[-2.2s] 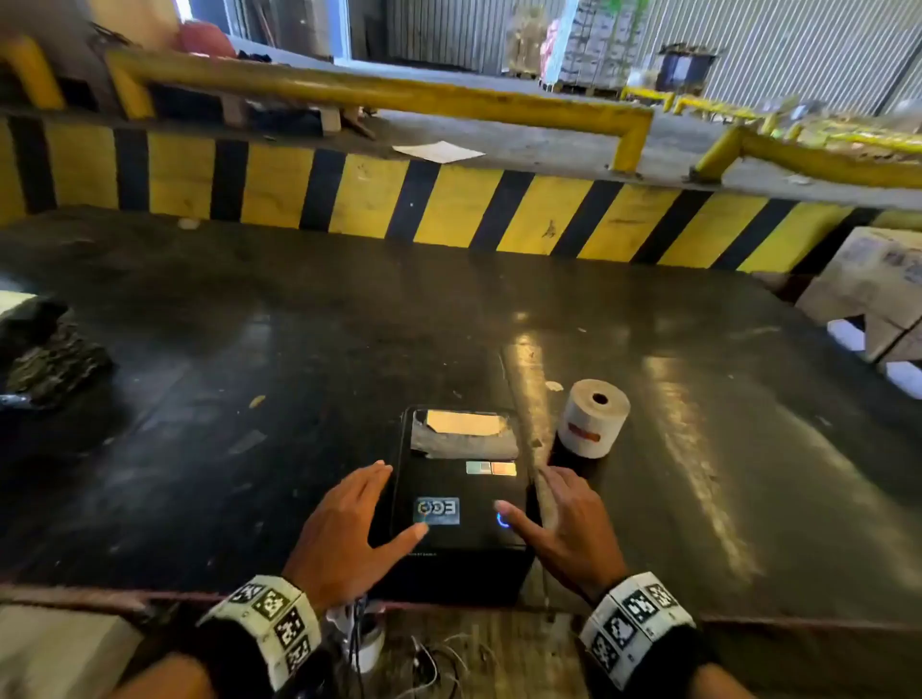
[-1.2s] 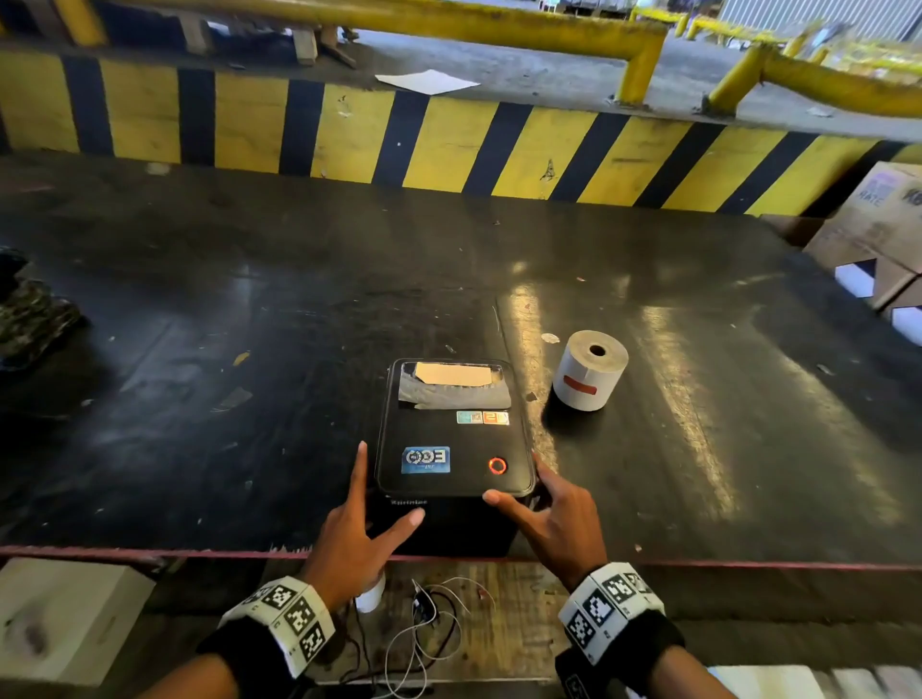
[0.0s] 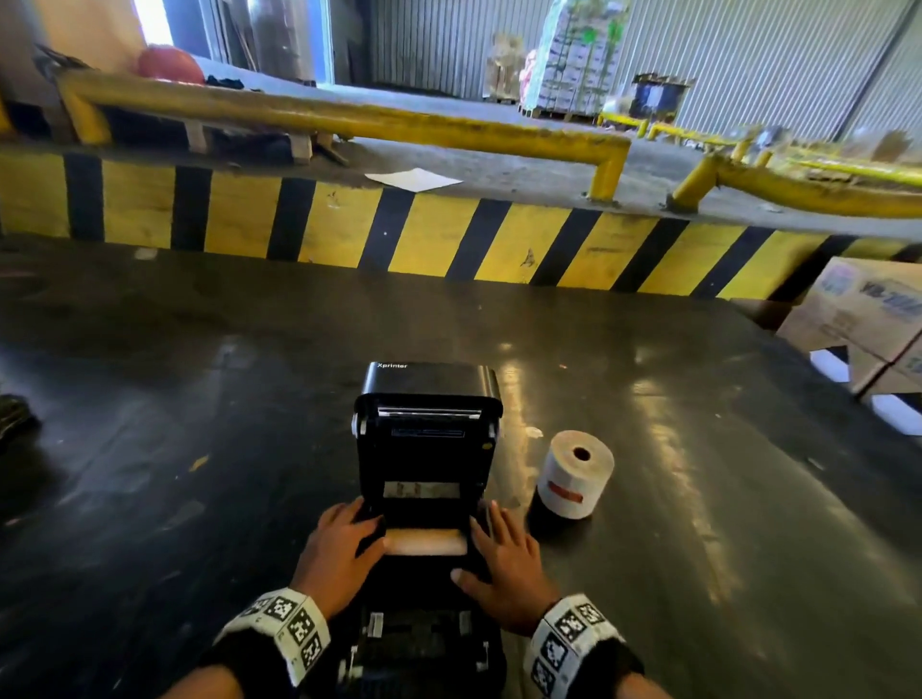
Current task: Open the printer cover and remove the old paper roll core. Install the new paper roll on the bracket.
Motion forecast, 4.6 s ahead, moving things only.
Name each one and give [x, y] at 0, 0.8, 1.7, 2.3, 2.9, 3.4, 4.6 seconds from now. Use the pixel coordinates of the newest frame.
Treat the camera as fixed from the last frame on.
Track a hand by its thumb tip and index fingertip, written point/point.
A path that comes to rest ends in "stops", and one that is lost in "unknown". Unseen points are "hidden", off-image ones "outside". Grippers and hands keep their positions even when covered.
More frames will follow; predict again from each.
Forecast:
brown cardboard core: [426, 542] [629, 533] [649, 591] [611, 588] [612, 576] stops
white paper roll: [573, 474] [573, 474] [573, 474] [573, 474] [582, 471] [603, 478] [701, 536]
black roll spindle: hidden [673, 536] [683, 578] [654, 607] hidden hidden hidden
black spindle end plate: hidden [564, 532] [592, 548] [592, 548] hidden hidden hidden
red tape strip: [565, 491] [565, 491] [565, 491] [565, 491] [575, 495] [598, 473] [764, 548]
left hand: [387, 540]/[384, 515] [579, 529]/[587, 520] [640, 610]/[621, 576] [602, 603]/[587, 578] [577, 497]/[559, 457] [576, 462]/[569, 479] [694, 510]/[673, 536]
right hand: [443, 572]/[466, 516] [661, 532]/[653, 526] [677, 579]/[670, 579] [675, 600]/[666, 596] [600, 494]/[593, 450] [631, 470]/[623, 464] [751, 539]/[738, 543]

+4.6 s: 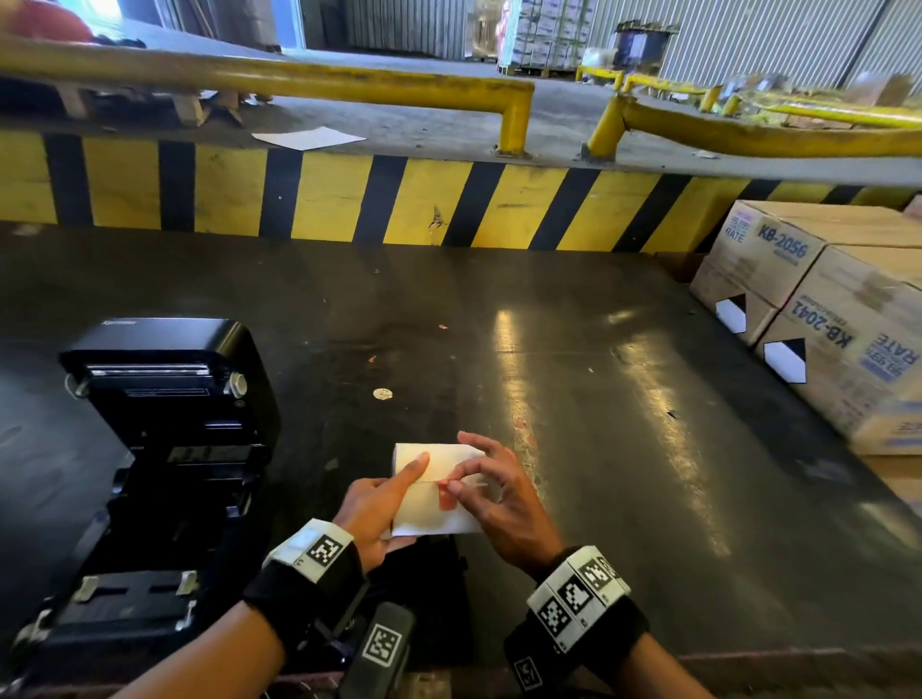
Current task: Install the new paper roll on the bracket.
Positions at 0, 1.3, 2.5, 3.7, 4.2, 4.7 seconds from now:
white paper roll: [435, 487] [366, 510] [348, 501] [415, 475] [488, 479] [495, 485]
black roll spindle: hidden [409, 576] [444, 468] [467, 457] [439, 468] [444, 471]
red tape strip: [447, 494] hidden [513, 596] stops
left hand: [432, 460]/[427, 489] [342, 489]/[336, 509] [312, 485]/[306, 490] [391, 444]/[375, 455] [380, 520]/[379, 496] [367, 505]/[360, 477]
right hand: [446, 486]/[445, 491] [448, 555]/[471, 574] [493, 448]/[490, 444] [443, 440]/[444, 426] [526, 446]/[501, 461] [535, 449]/[509, 461]

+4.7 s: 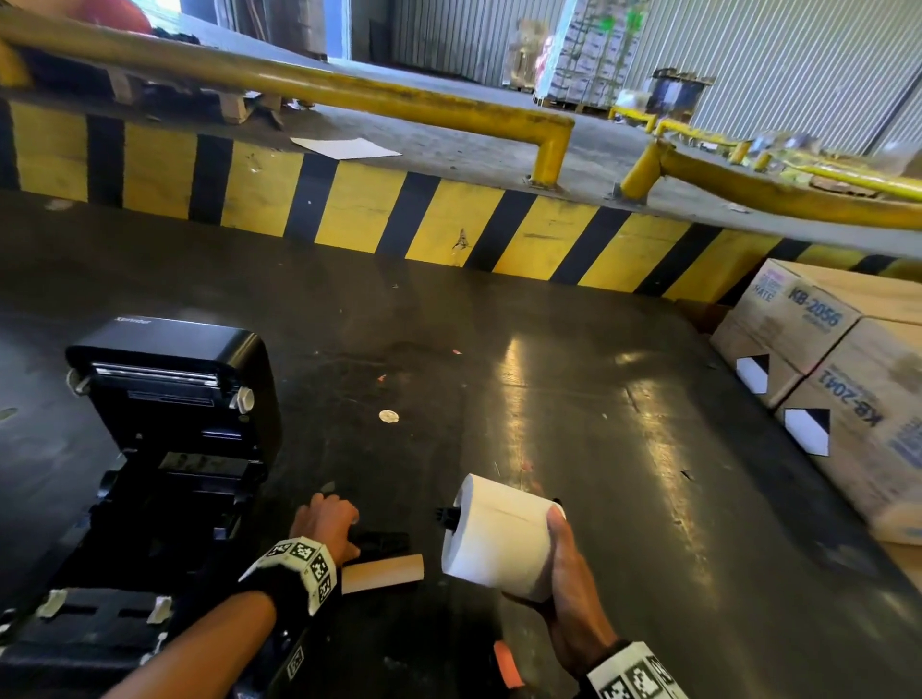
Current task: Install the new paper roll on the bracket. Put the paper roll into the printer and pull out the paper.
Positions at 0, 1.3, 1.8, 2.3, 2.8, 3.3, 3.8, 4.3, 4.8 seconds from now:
white paper roll: [501, 538] [364, 504] [211, 485] [122, 492] [113, 499] [145, 513] [164, 520] [147, 521] [146, 527]
black roll spindle: [449, 517] [290, 501] hidden hidden hidden hidden hidden hidden hidden
black spindle end plate: [375, 543] [293, 500] [130, 479] hidden hidden hidden hidden hidden hidden
left hand: [362, 538]/[357, 506] [288, 530]/[281, 459] [104, 476]/[122, 459] [62, 467]/[99, 472] [94, 480]/[114, 495] [116, 507]/[130, 499] [105, 526]/[117, 506] [91, 549]/[102, 514] [87, 566]/[102, 523]
right hand: [550, 507]/[521, 515] [414, 467]/[381, 494] [267, 445]/[231, 467] [134, 438]/[197, 440] [95, 470]/[207, 435] [124, 511]/[232, 462] [183, 516]/[224, 494] [157, 546]/[177, 575] [170, 574]/[154, 591]

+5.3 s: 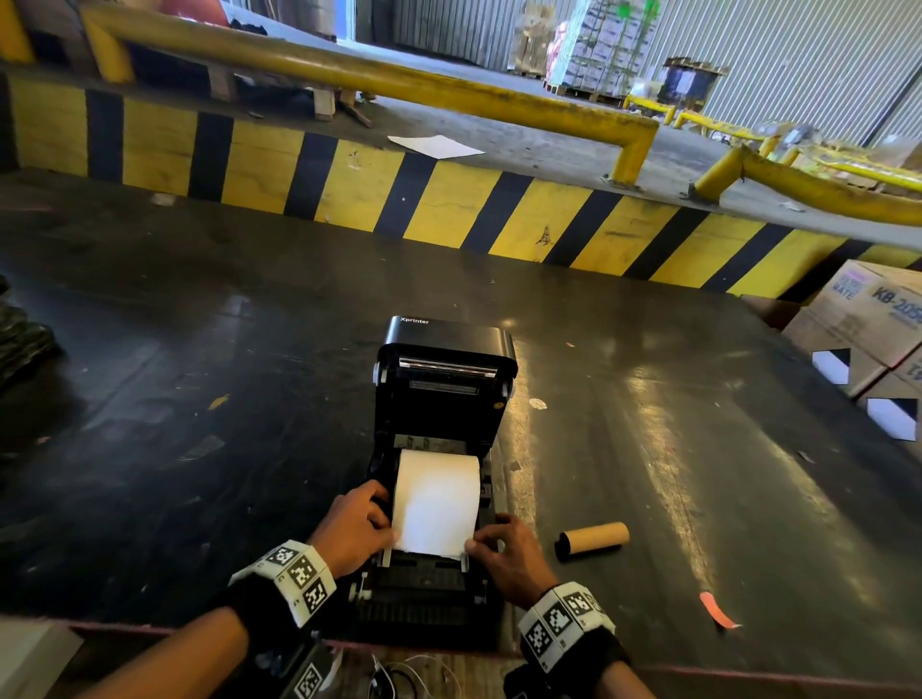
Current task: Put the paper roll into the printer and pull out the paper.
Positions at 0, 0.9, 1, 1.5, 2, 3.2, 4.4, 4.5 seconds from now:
white paper roll: [436, 497] [434, 494] [435, 495] [436, 496] [435, 498] [433, 503] [444, 583] [443, 606]
left hand: [397, 534]/[392, 498] [396, 529]/[392, 501] [394, 529]/[388, 501] [397, 528]/[389, 504] [393, 531]/[389, 501] [406, 578]/[406, 564] [382, 626]/[397, 624] [384, 640]/[401, 632]
right hand: [459, 542]/[468, 555] [457, 542]/[466, 553] [457, 542]/[466, 548] [459, 542]/[468, 551] [463, 543]/[465, 552] [444, 596]/[447, 588] outside/[461, 685] outside/[462, 698]

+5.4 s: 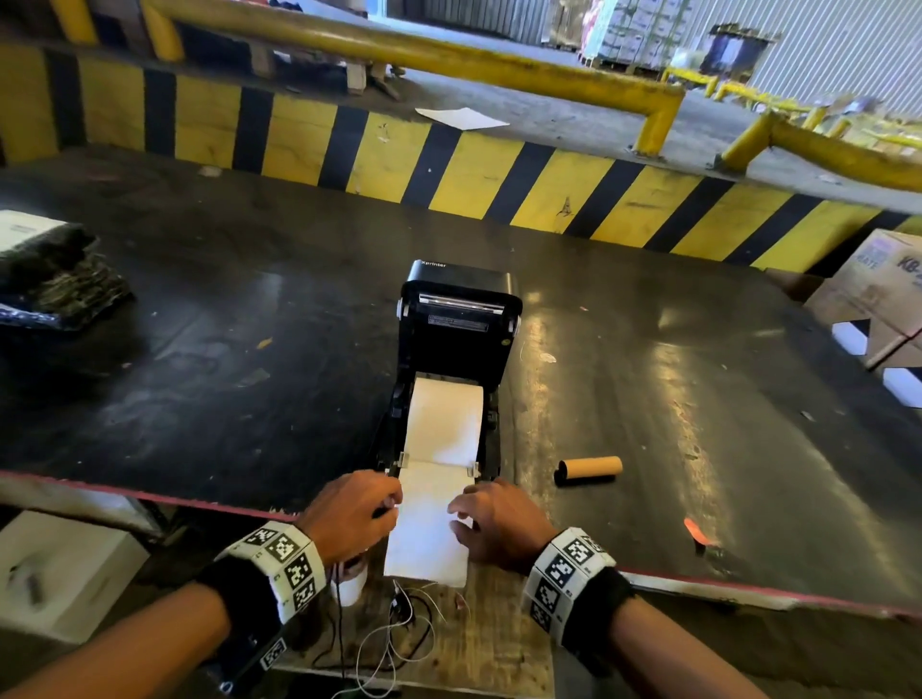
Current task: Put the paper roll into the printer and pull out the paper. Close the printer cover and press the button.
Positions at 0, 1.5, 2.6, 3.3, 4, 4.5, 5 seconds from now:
black printer cover: [458, 319] [448, 390] [443, 423] stops
white paper roll: [444, 428] [429, 509] [429, 509] [429, 509] [429, 509] hidden hidden
left hand: [401, 505]/[403, 500] [403, 421]/[394, 384] [371, 542]/[377, 460] [370, 535]/[378, 456] [371, 540]/[379, 458] stops
right hand: [450, 516]/[446, 502] [484, 435]/[501, 397] [480, 541]/[488, 455] [475, 544]/[488, 463] [475, 521]/[491, 454] [474, 527]/[489, 457] [472, 540]/[489, 463]

